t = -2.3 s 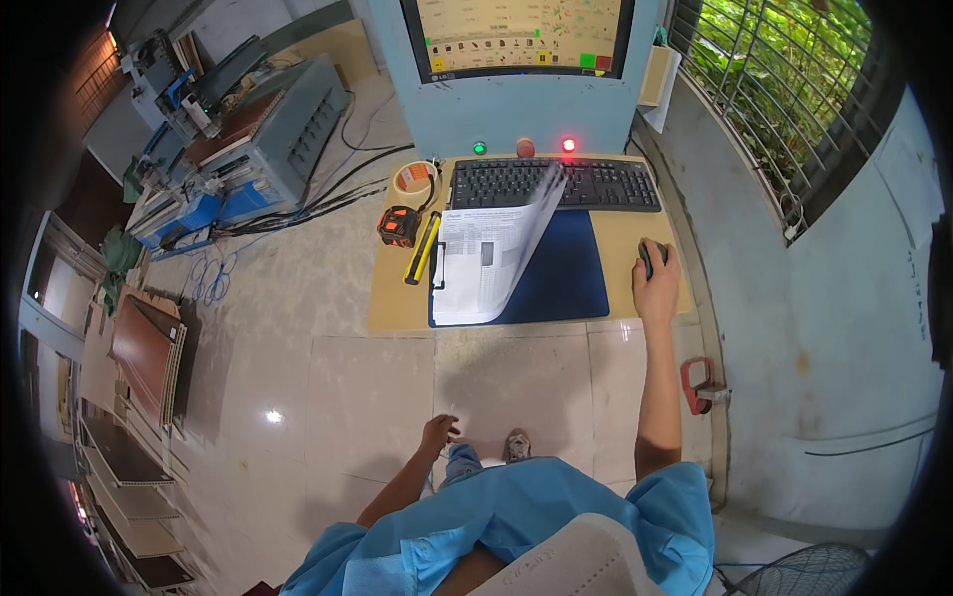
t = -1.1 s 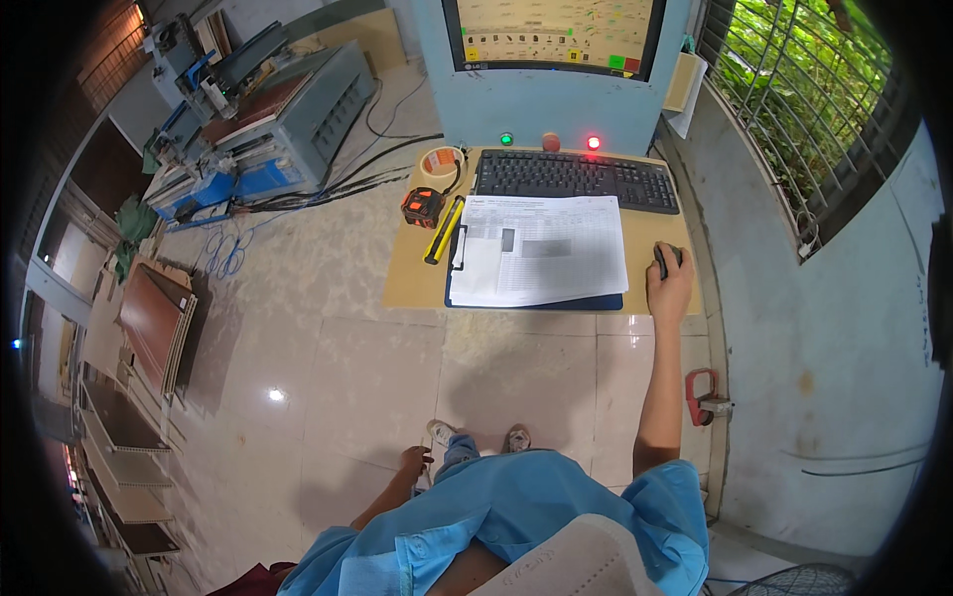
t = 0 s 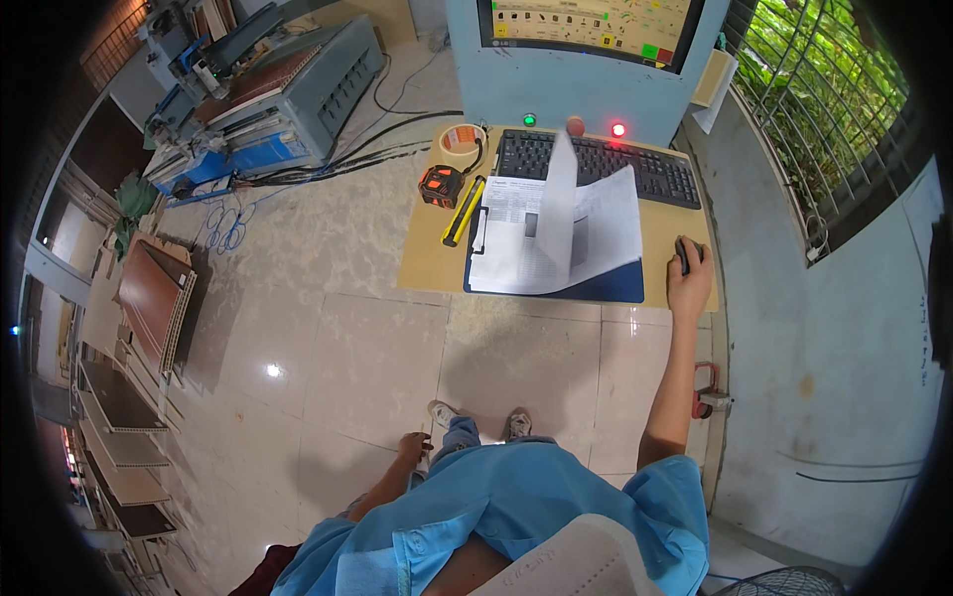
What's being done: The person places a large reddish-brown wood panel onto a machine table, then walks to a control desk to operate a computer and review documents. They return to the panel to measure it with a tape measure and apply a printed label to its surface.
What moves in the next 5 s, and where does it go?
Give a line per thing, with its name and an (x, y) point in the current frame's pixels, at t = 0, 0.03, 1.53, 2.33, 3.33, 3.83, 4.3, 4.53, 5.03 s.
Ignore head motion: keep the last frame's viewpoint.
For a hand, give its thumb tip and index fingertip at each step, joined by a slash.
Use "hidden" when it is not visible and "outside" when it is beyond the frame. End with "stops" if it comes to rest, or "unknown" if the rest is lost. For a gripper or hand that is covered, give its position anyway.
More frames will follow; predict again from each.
thin metal strip: (426, 459) (426, 459) (270, 194) (333, 140) (320, 83) (298, 70) (304, 74) stops
left hand: (424, 435)/(430, 437) (424, 435)/(430, 437) (254, 193)/(259, 190) (271, 100)/(270, 99) (309, 92)/(315, 93) (285, 172)/(288, 180) (283, 101)/(285, 98) (292, 83)/(291, 77) (294, 85)/(294, 79)
right hand: (677, 259)/(687, 236) (678, 259)/(687, 236) (297, 189)/(299, 197) (332, 137)/(331, 142) (323, 74)/(325, 77) (298, 74)/(301, 71) (306, 73)/(306, 74) stops

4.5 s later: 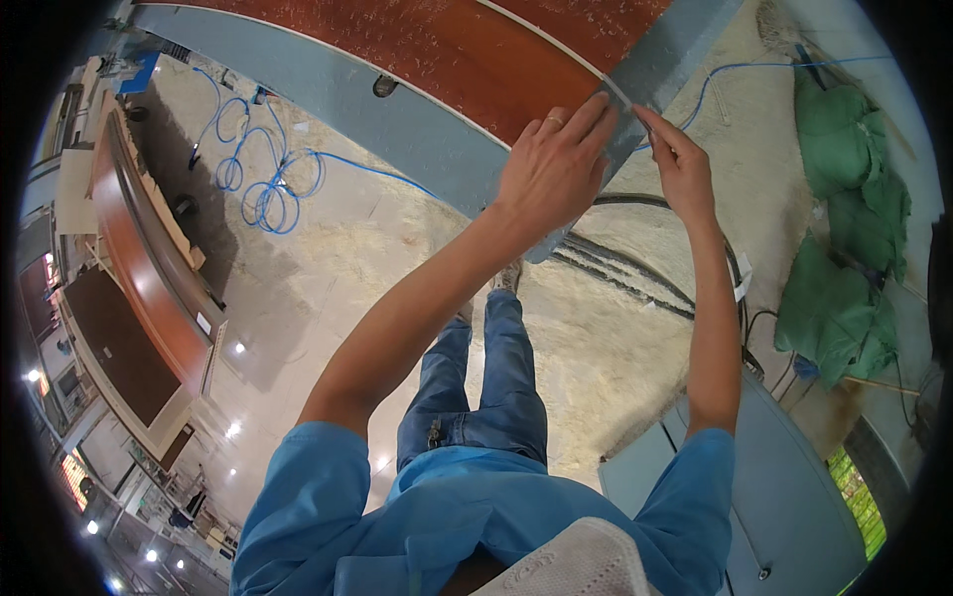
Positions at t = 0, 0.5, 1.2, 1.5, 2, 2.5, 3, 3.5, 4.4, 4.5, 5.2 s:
thin metal strip: (627, 103) (614, 104) (593, 92) (580, 82) (568, 73) (565, 64) (566, 59) (561, 56) (568, 73) (568, 72) (594, 90)
left hand: (599, 161)/(612, 116) (591, 146)/(604, 100) (571, 76)/(541, 12) (562, 71)/(524, 5) (559, 62)/outside (604, 260)/(619, 232) (564, 170)/(574, 128) (567, 112)/(564, 64) (545, 112)/(559, 61) (545, 112)/(559, 61) (551, 107)/(562, 58)
right hand: (651, 135)/(638, 111) (649, 137)/(630, 113) (638, 133)/(614, 108) (624, 123)/(602, 99) (620, 118)/(592, 84) (625, 118)/(593, 81) (623, 106)/(594, 78) (624, 113)/(597, 77) (594, 84)/(599, 111) (589, 81)/(598, 108) (591, 76)/(590, 105)

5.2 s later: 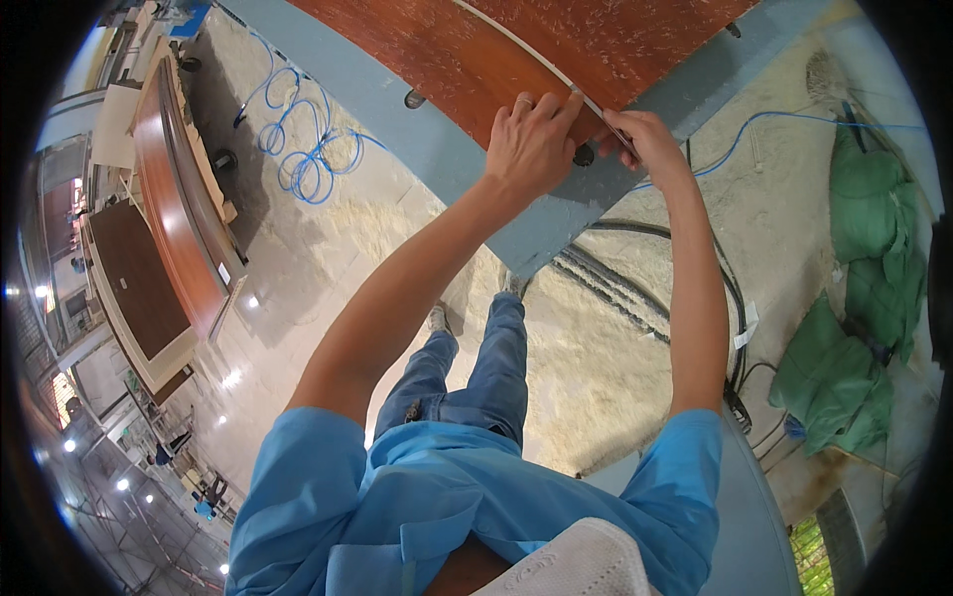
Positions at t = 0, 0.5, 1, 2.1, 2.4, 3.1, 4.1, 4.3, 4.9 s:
thin metal strip: (608, 125) (610, 196) (627, 538) hidden hidden hidden hidden hidden hidden
left hand: (562, 137)/(578, 93) (511, 288)/(520, 257) (429, 357)/(426, 355) (489, 481)/(488, 473) (469, 499)/(475, 495) (506, 550)/(517, 542) outside stops
right hand: (606, 111)/(603, 138) (629, 222)/(633, 219) (616, 550)/(634, 545) unknown

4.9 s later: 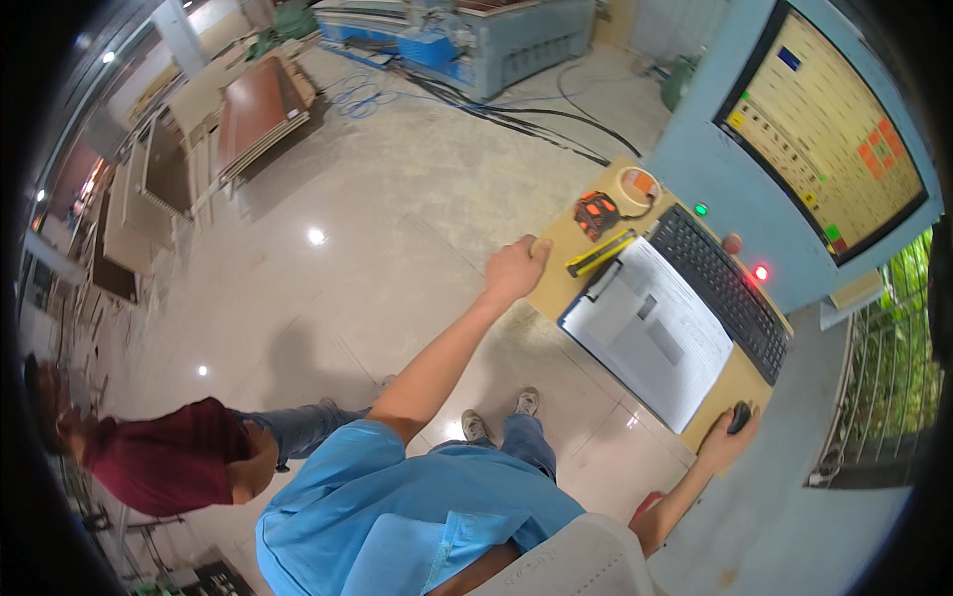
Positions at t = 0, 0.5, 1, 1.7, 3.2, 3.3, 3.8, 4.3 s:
left hand: (548, 242)/(533, 249) (540, 236)/(527, 246) (542, 238)/(522, 248) (548, 238)/(529, 253) (543, 236)/(526, 249) (539, 233)/(523, 246) stops

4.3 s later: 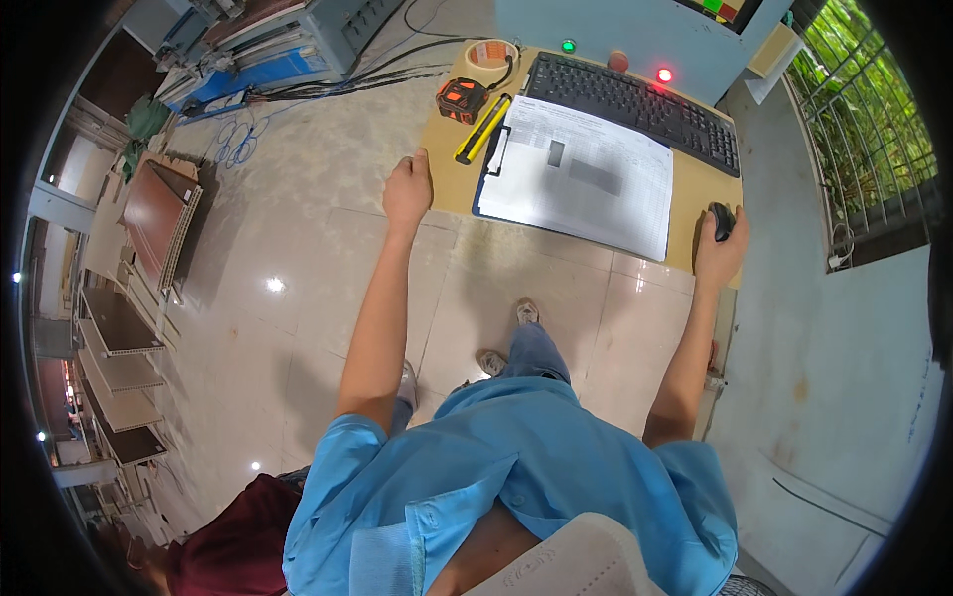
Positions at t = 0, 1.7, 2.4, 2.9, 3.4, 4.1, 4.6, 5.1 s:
orange and black tape measure: (462, 100) (462, 100) (462, 100) (462, 100) (462, 100) (462, 100) (486, 120) (434, 42)
left hand: (420, 152)/(419, 168) (423, 151)/(424, 170) (614, 240)/(629, 193) (607, 289)/(640, 239) (596, 305)/(635, 273) (372, 138)/(389, 130) (320, 210)/(321, 209) (397, 60)/(413, 65)
right hand: (712, 215)/(740, 208) (718, 216)/(745, 216) (742, 231)/(756, 236) (756, 246)/(761, 252) (765, 274)/(778, 273) unknown

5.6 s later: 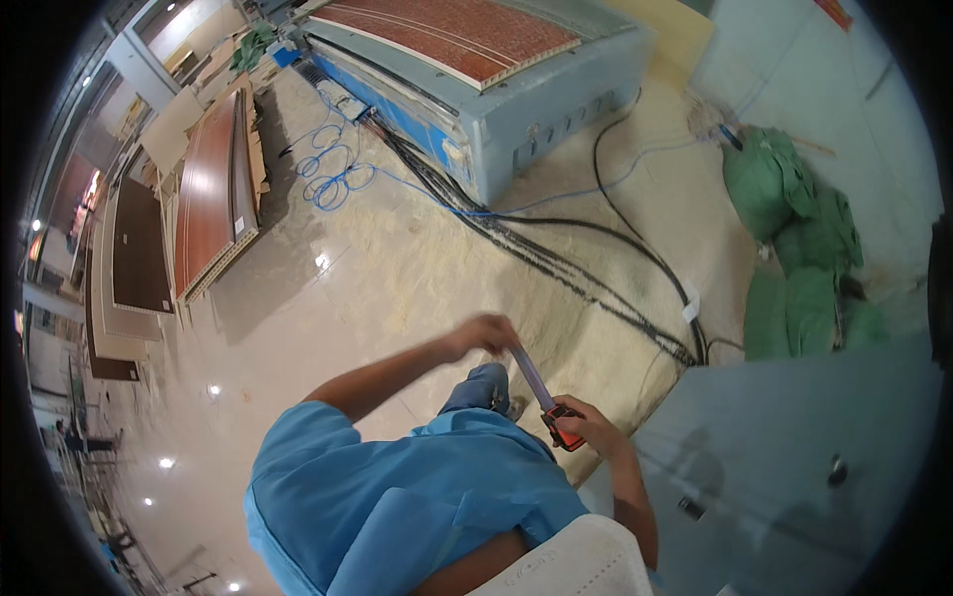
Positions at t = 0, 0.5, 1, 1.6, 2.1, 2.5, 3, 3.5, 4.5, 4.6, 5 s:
orange and black tape measure: (564, 426) (694, 205) (652, 49) (610, 32) (591, 43) (590, 44) (622, 53) (699, 107) (471, 11) (472, 12) (574, 45)
left hand: (507, 342)/(506, 341) (366, 151)/(383, 153) (521, 208)/(528, 217) (581, 165)/(584, 174) (580, 128)/(582, 138) (614, 144)/(618, 152) (598, 68)/(598, 78) (516, 29)/(521, 33) (544, 62)/(539, 59) (543, 64)/(537, 61) (534, 58)/(529, 53)
right hand: (560, 424)/(552, 406) (681, 212)/(675, 210) (644, 55)/(640, 56) (614, 39)/(605, 38) (596, 48)/(584, 46) (595, 48)/(582, 46) (613, 52)/(613, 59) (693, 111)/(693, 119) (463, 2)/(467, 8) (464, 4)/(469, 10) (564, 43)/(568, 49)

